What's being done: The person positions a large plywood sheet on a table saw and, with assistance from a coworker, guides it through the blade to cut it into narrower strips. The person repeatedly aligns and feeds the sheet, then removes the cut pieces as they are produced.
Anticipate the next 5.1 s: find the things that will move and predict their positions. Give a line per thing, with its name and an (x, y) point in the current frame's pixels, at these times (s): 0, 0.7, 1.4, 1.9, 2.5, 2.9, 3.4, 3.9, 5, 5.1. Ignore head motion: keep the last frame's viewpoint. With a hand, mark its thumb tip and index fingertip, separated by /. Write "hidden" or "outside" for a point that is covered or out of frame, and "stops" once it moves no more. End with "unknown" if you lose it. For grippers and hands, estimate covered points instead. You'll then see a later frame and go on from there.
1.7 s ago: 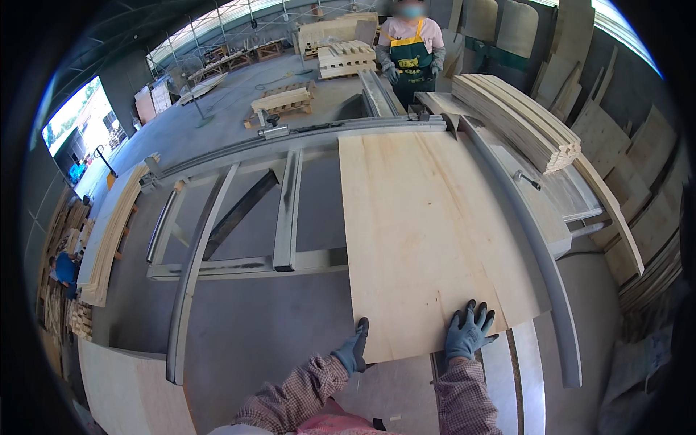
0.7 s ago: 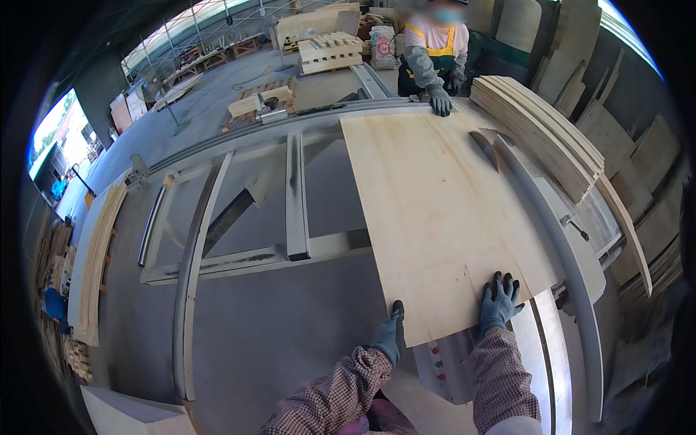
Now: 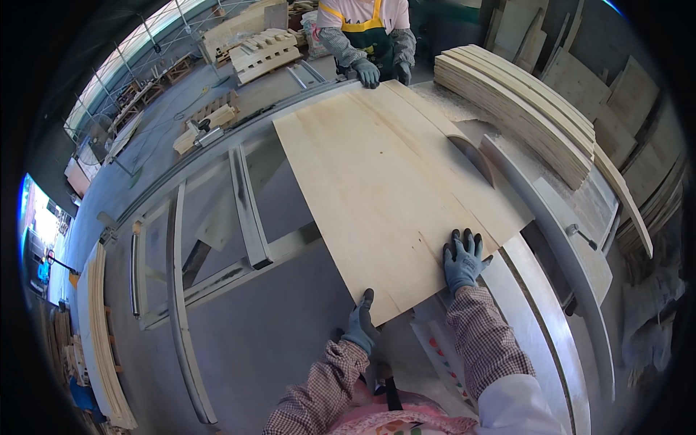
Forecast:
large plywood sheet: (400, 187) (372, 178) (344, 191) (336, 190) (338, 192) (343, 199) (354, 189) (371, 170) (388, 152) (388, 151)
metal sliding carriage of the table saw: (247, 207) (247, 175) (228, 163) (208, 151) (210, 151) (220, 160) (233, 164) (232, 163) (235, 157) (235, 156)
left hand: (368, 291)/(372, 292) (370, 303)/(357, 285) (342, 313)/(348, 314) (327, 320)/(333, 321) (341, 344)/(349, 351) (284, 273)/(304, 277) (301, 237)/(324, 244) (317, 214)/(292, 201) (337, 193)/(321, 172) (334, 192)/(321, 170)
right hand: (447, 249)/(457, 233) (435, 243)/(445, 225) (427, 259)/(434, 238) (423, 261)/(431, 238) (437, 267)/(442, 241) (451, 276)/(452, 249) (449, 265)/(454, 240) (449, 248)/(457, 226) (440, 237)/(445, 214) (439, 236)/(445, 213)

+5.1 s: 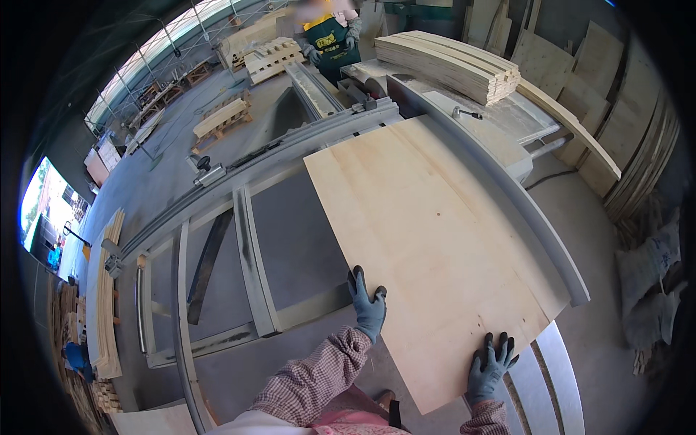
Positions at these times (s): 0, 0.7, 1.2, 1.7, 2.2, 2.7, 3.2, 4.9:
large plywood sheet: (440, 250) (436, 244) (436, 244) (431, 246) (431, 247) (436, 264) (435, 262) (427, 340)
metal sliding carriage of the table saw: (252, 259) (254, 265) (253, 265) (252, 265) (253, 270) (255, 281) (256, 276) (247, 303)
left hand: (375, 292)/(359, 268) (375, 271)/(355, 251) (379, 267)/(357, 248) (392, 305)/(363, 287) (431, 365)/(436, 359) (410, 357)/(410, 347) (417, 357)/(409, 345) (430, 427)/(429, 420)
right hand: (479, 359)/(490, 337) (474, 342)/(483, 323) (477, 336)/(484, 320) (478, 331)/(486, 314) (477, 328)/(486, 312) (473, 331)/(482, 315) (475, 337)/(485, 321) (476, 404)/(487, 385)

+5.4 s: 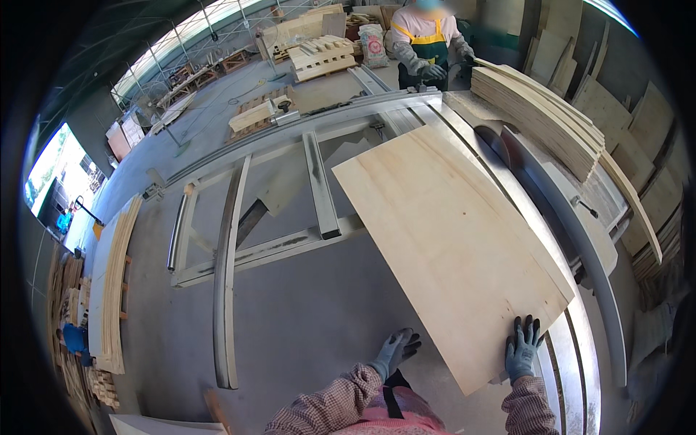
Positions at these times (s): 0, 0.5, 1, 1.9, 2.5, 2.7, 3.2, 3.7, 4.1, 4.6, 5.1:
large plywood sheet: (455, 248) (449, 240) (461, 217) (480, 178) (476, 172) (472, 169) (469, 163) (463, 162) (457, 157) (468, 165) (468, 168)
metal sliding carriage of the table saw: (320, 185) (317, 185) (325, 171) (328, 169) (328, 166) (325, 169) (321, 173) (316, 175) stops
left hand: (409, 331)/(413, 330) (385, 271)/(365, 258) (410, 230)/(399, 207) (431, 186)/(425, 165) (427, 178)/(426, 160) (424, 173)/(422, 155) (426, 167)/(421, 148) (390, 226)/(374, 198) (369, 232)/(360, 203) stops
right hand: (512, 343)/(519, 319) (511, 350)/(519, 329) (514, 327)/(520, 309) (476, 303)/(491, 283) (467, 293)/(481, 271) (463, 286)/(476, 262) (462, 280)/(474, 256) (464, 271)/(475, 246) (462, 267)/(473, 242) (459, 274)/(470, 248) (463, 278)/(469, 246)

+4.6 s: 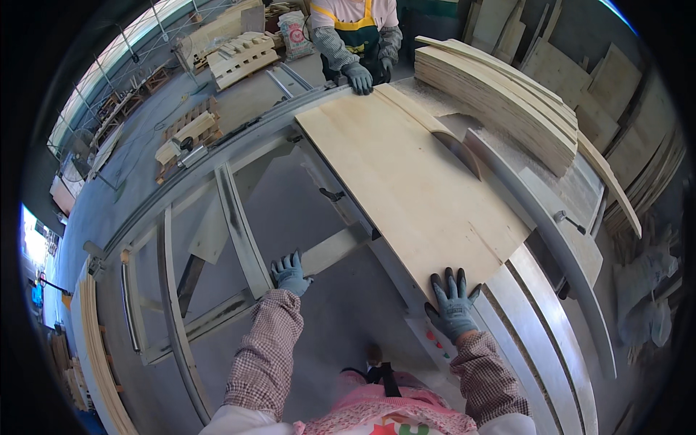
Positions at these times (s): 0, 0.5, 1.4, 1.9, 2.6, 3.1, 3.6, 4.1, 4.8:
large plywood sheet: (416, 179) (416, 182) (397, 206) (411, 215) (409, 211) (399, 206) (420, 182) (411, 159) (414, 157)
metal sliding carriage of the table saw: (241, 228) (241, 228) (246, 221) (241, 221) (246, 221) (242, 216) (238, 208) stops
left hand: (312, 280)/(296, 249) (310, 277)/(293, 247) (320, 268)/(306, 245) (314, 269)/(295, 243) (317, 262)/(302, 244) (356, 221)/(324, 205) (374, 187)/(346, 171) (374, 167)/(345, 153) (369, 161)/(342, 149)
right hand: (428, 308)/(435, 277) (432, 308)/(433, 274) (442, 355)/(445, 329) (433, 360)/(442, 334) (437, 352)/(457, 328) (437, 354)/(456, 328) (443, 320)/(465, 295) (440, 290)/(459, 267) (435, 293)/(448, 263)

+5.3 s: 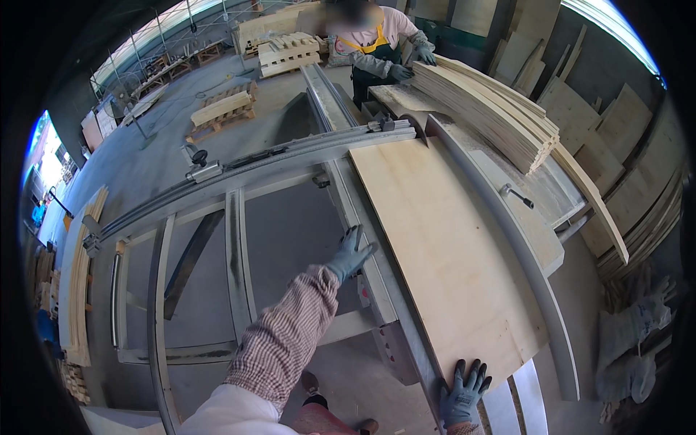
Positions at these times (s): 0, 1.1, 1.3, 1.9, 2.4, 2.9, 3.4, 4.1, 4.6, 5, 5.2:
large plywood sheet: (451, 252) (450, 240) (451, 242) (455, 255) (452, 264) (439, 278) (454, 287) (436, 270) (431, 272) (425, 268) (431, 267)
left hand: (366, 248)/(352, 228) (324, 330)/(301, 298) (319, 329)/(297, 299) (312, 327)/(288, 306) (311, 327)/(290, 305) (314, 327)/(292, 303) (316, 329)/(295, 307) (313, 335)/(294, 313) (318, 329)/(299, 308) (377, 272)/(354, 251) (388, 271)/(364, 249)
right hand: (440, 389)/(461, 362) (453, 362)/(469, 338) (450, 360)/(467, 336) (443, 361)/(461, 339) (445, 358)/(468, 337) (451, 386)/(470, 369) (434, 409)/(449, 393) (449, 408)/(461, 390) (453, 407)/(469, 387) (452, 409)/(468, 390) (447, 414)/(465, 395)

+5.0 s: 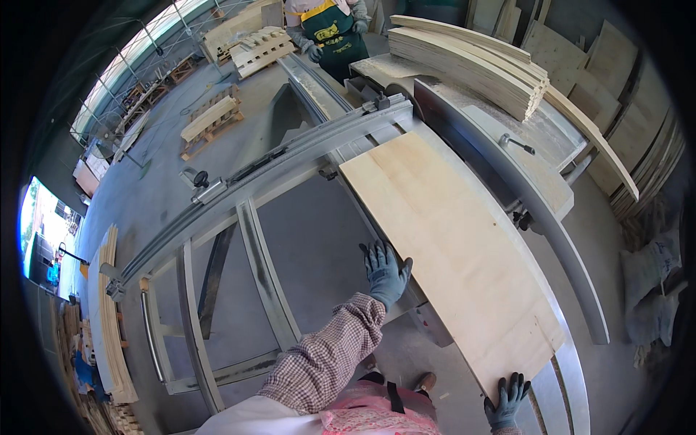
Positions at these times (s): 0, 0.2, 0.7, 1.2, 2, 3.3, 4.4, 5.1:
large plywood sheet: (457, 256) (464, 254) (483, 228) (487, 218) (467, 207) (428, 151) (373, 103) (350, 93)
metal sliding carriage of the table saw: (264, 274) (268, 270) (270, 270) (273, 274) (263, 263) (247, 215) (228, 158) (226, 140)
left hand: (409, 264)/(383, 244) (419, 261)/(393, 241) (440, 228)/(414, 210) (438, 214)/(414, 198) (422, 198)/(399, 185) (310, 268)/(296, 241) (269, 199)/(259, 178) (263, 172)/(254, 154)
right hand: (487, 400)/(504, 380) (482, 405)/(501, 385) (507, 376)/(523, 353) (505, 358)/(517, 335) (485, 340)/(495, 318) (464, 262)/(465, 237) (392, 178)/(393, 154) (371, 150)/(377, 128)

